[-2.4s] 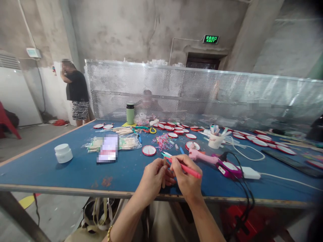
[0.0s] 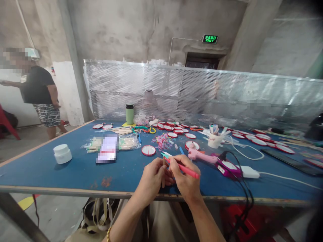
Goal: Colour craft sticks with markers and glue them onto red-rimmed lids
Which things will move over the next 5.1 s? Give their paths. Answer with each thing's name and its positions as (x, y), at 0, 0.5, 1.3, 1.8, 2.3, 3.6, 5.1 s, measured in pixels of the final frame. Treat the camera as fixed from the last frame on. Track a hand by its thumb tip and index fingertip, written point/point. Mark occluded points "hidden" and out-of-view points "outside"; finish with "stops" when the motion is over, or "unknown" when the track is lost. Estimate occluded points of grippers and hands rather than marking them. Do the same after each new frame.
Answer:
pink marker: (183, 169) (183, 168) (184, 168) (184, 169) (183, 169) (187, 169) (174, 175)
wooden craft stick: (164, 173) (164, 172) (163, 172) (163, 172) (163, 173) (158, 173) (155, 177)
left hand: (169, 164)/(168, 169) (169, 165)/(168, 169) (169, 164)/(168, 168) (170, 163)/(168, 168) (169, 163)/(168, 169) (165, 164)/(165, 168) (162, 168)/(159, 173)
right hand: (172, 159)/(170, 165) (172, 158)/(171, 164) (172, 158)/(171, 164) (172, 159)/(170, 165) (171, 159)/(170, 164) (175, 159)/(171, 159) (164, 167)/(160, 167)

